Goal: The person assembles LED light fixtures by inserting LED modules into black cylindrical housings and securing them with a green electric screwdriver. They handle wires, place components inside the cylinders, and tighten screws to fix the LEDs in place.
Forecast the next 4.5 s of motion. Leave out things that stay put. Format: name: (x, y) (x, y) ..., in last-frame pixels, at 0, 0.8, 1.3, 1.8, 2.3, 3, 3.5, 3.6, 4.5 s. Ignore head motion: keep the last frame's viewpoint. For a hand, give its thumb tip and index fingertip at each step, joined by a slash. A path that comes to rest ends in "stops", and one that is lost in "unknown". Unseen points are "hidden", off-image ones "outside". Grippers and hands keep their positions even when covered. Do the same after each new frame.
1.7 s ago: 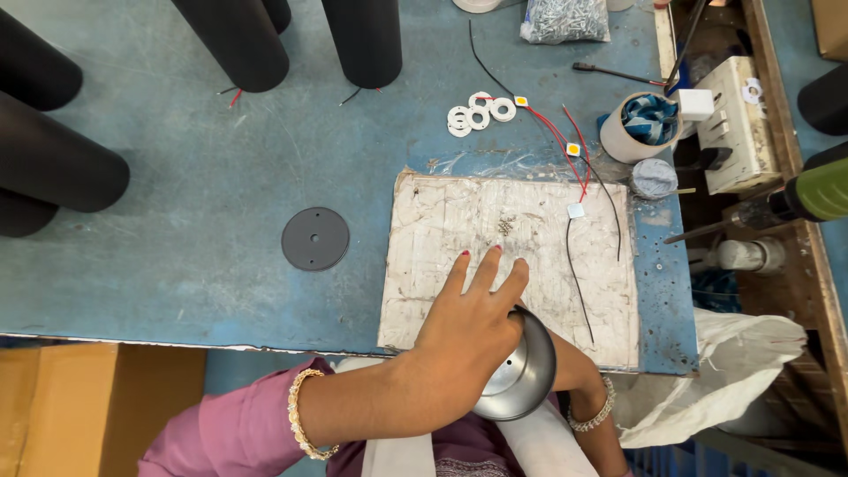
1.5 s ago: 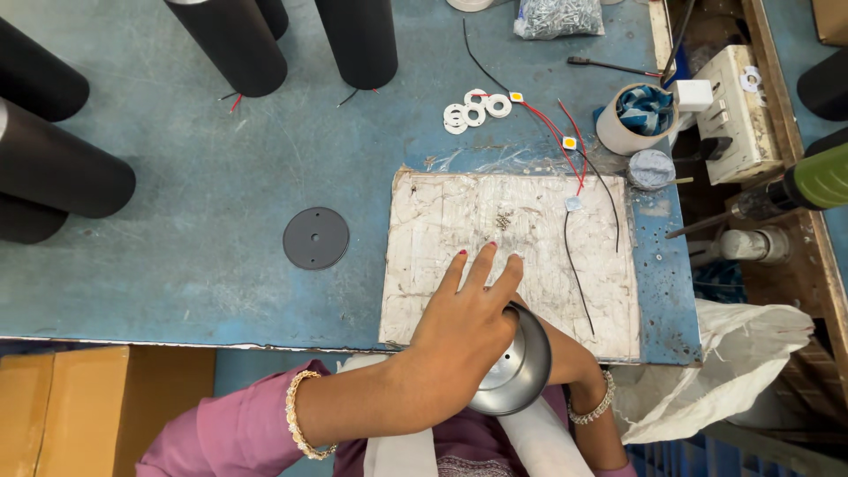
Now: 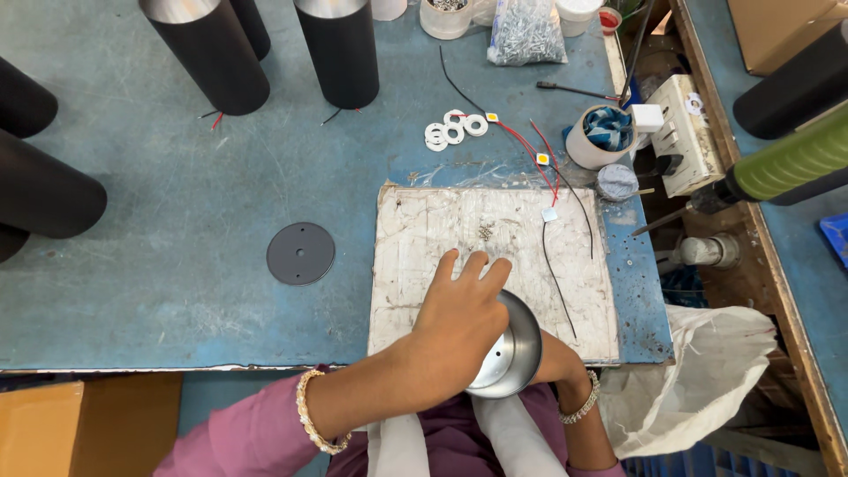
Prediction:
black cylindrical housing: (504, 344) (503, 361) (499, 368) (487, 363) (498, 366) (502, 363) (502, 359) (502, 359) (496, 350)
green electric screwdriver: (787, 159) (787, 159) (787, 159) (787, 159) (787, 159) (787, 159) outside outside (698, 373)
left hand: (467, 342)/(476, 324) (460, 358)/(470, 339) (453, 364)/(462, 349) (452, 356)/(461, 341) (456, 360)/(465, 346) (460, 360)/(469, 347) (457, 359)/(468, 341) (459, 358)/(468, 342) (462, 352)/(468, 333)
right hand: (498, 388)/(478, 316) (536, 280)/(520, 261) (484, 243)/(485, 232) (563, 255)/(558, 239) (630, 256)/(626, 248) (742, 250)/(748, 211) outside outside outside/(663, 322)

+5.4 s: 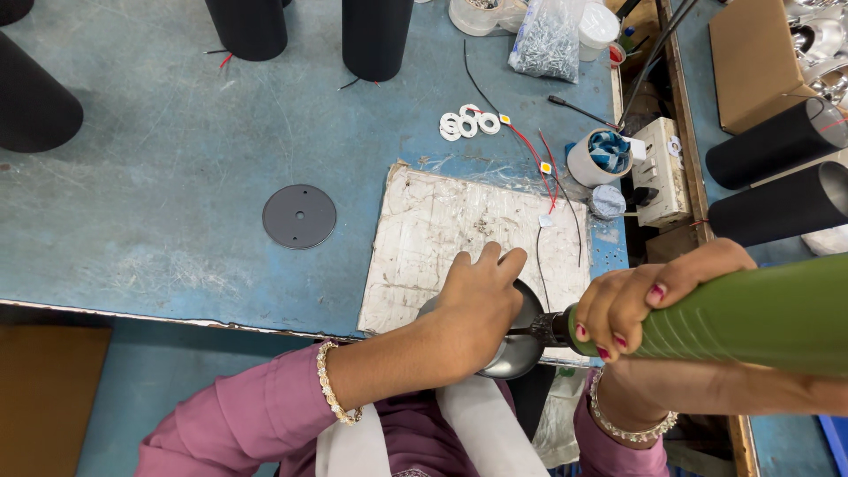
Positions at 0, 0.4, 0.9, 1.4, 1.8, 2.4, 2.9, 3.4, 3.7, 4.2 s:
black cylindrical housing: (509, 334) (511, 336) (511, 343) (498, 348) (489, 340) (489, 322) (493, 308) stops
green electric screwdriver: (729, 315) (729, 314) (761, 308) (817, 279) outside outside (697, 163) (682, 181) (658, 178) (770, 205)
left hand: (481, 332)/(486, 318) (481, 335)/(486, 322) (484, 337)/(492, 327) (487, 337)/(493, 331) (477, 349)/(493, 321) (470, 294)/(493, 282) (452, 250)/(470, 237) (449, 212)/(456, 205) (448, 208)/(452, 200) (503, 415)/(508, 404)
right hand: (831, 400)/(669, 303) (827, 419)/(650, 310) outside/(638, 307) outside/(643, 319) outside outside/(778, 252) (749, 198)/(647, 162) (732, 219)/(639, 178) (701, 210)/(617, 177) (843, 251)/(710, 210)

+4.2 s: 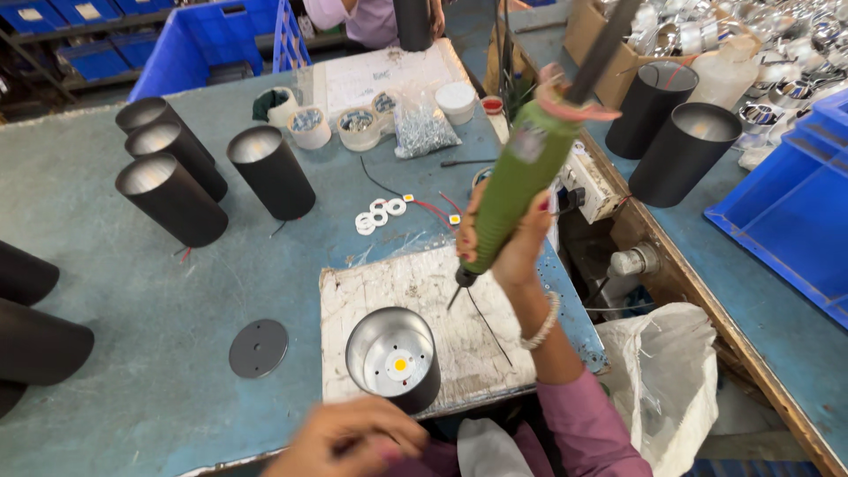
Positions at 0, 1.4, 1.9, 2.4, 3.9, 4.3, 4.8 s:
black cylindrical housing: (394, 359) (394, 359) (394, 359) (394, 359) (385, 350) (408, 354) (414, 359)
green electric screwdriver: (517, 183) (587, 263) (586, 269) (585, 287) (512, 256) (523, 269) (527, 269)
left hand: (390, 450)/(406, 438) (440, 426)/(452, 412) (438, 421)/(460, 414) (377, 430)/(328, 342) (382, 367)/(382, 333) (377, 356)/(385, 343) (391, 357)/(394, 346)
right hand: (561, 195)/(477, 207) (715, 280)/(532, 282) (711, 297)/(537, 280) (694, 265)/(564, 273) (581, 249)/(504, 246) (593, 275)/(512, 262) (599, 287)/(511, 266)

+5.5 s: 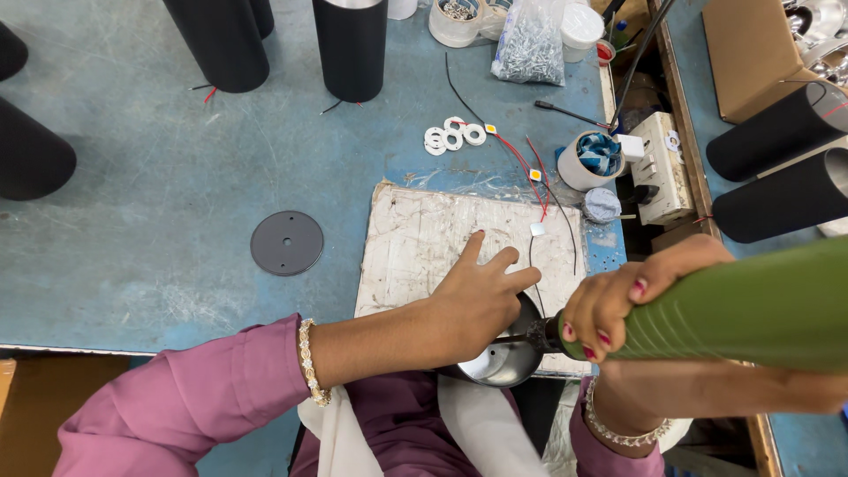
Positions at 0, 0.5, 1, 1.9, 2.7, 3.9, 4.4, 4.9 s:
black cylindrical housing: (498, 341) (492, 346) (483, 339) (474, 336) (476, 337) (476, 354) stops
green electric screwdriver: (722, 310) (713, 277) (730, 313) (660, 294) (607, 259) (726, 401) (691, 370) (700, 424)
left hand: (485, 327)/(485, 324) (490, 330)/(489, 324) (479, 322)/(491, 319) (468, 306)/(512, 304) (485, 300)/(511, 299) (469, 320)/(477, 325) (469, 317)/(476, 325) (479, 315)/(488, 303)
right hand: (808, 346)/(648, 282) (818, 367)/(598, 297) (725, 386)/(617, 286) (608, 285)/(611, 277) (572, 326)/(564, 305) (635, 370)/(635, 349) (624, 349)/(627, 330) (610, 371)/(622, 352)

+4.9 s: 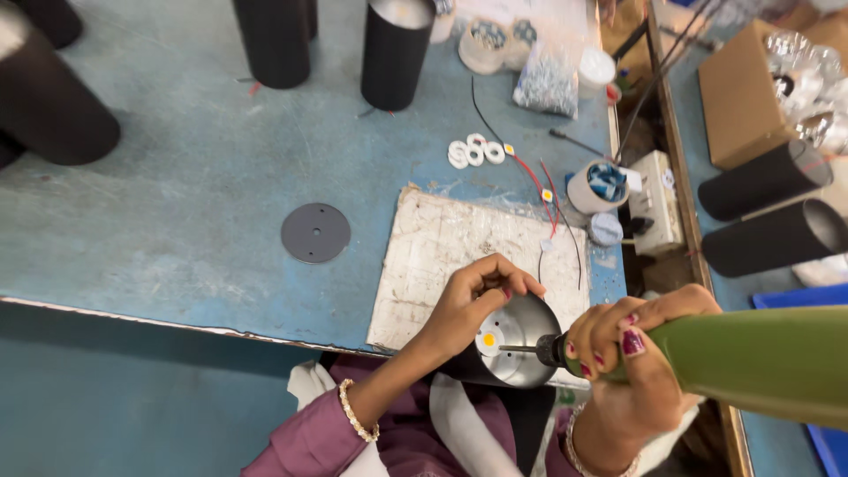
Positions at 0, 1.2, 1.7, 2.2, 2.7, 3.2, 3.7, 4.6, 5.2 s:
black cylindrical housing: (504, 339) (340, 46) (318, 50) stops
black cylindrical housing: (50, 90) (50, 90) (21, 69) (93, 134) (249, 212) (403, 285) (444, 268) stops
green electric screwdriver: (729, 355) hidden hidden hidden (844, 254) stops
left hand: (508, 300)/(518, 290) (346, 59)/outside (35, 67)/outside (106, 196)/(76, 193) (194, 297)/(178, 293) (367, 382)/(351, 364) (424, 331)/(422, 287) (407, 339)/(402, 319) (379, 396)/(376, 388)
right hand: (638, 338)/(650, 323) (550, 232)/(545, 233) (437, 279)/(430, 277) (445, 348)/(437, 345) (550, 426)/(546, 416) (540, 362)/(540, 359) (533, 363)/(531, 361) (536, 360)/(534, 356) (536, 356)/(534, 353)

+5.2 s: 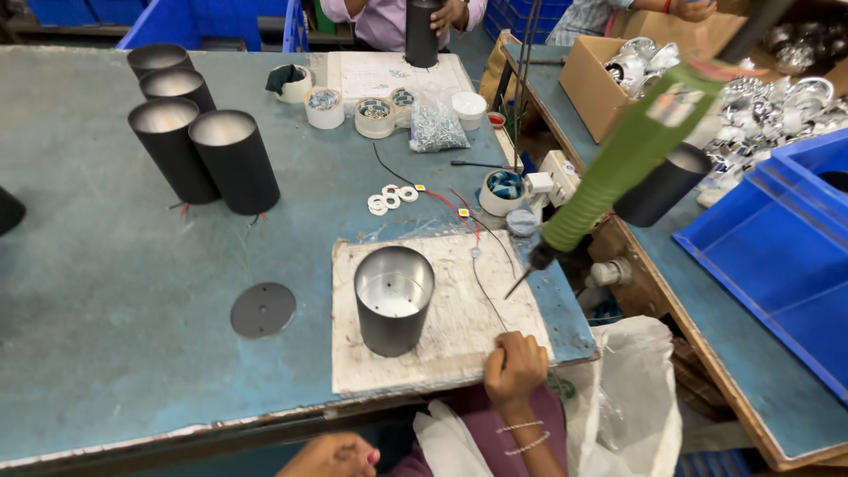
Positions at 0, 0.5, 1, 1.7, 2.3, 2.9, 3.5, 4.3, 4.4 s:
black cylindrical housing: (394, 299) (400, 303) (422, 337) (409, 321) stops
LED module with red and black wires: (474, 252) (474, 252) (470, 247) (499, 191) (403, 304) (424, 266) (419, 305) (424, 317) (424, 318)
left hand: (373, 445)/(372, 441) (405, 348)/(365, 267) (414, 377)/(404, 300) (386, 362)/(354, 269) (334, 337)/(348, 294) (275, 305)/(280, 294) (387, 303)/(378, 291) (385, 313)/(396, 307) (385, 315)/(397, 310)
right hand: (499, 347)/(496, 344) (497, 344)/(494, 342) (475, 294)/(484, 299) (577, 221)/(592, 215) (543, 324)/(549, 308) (541, 300)/(541, 290) (452, 307)/(447, 286) (437, 317)/(435, 299) (436, 317)/(433, 299)

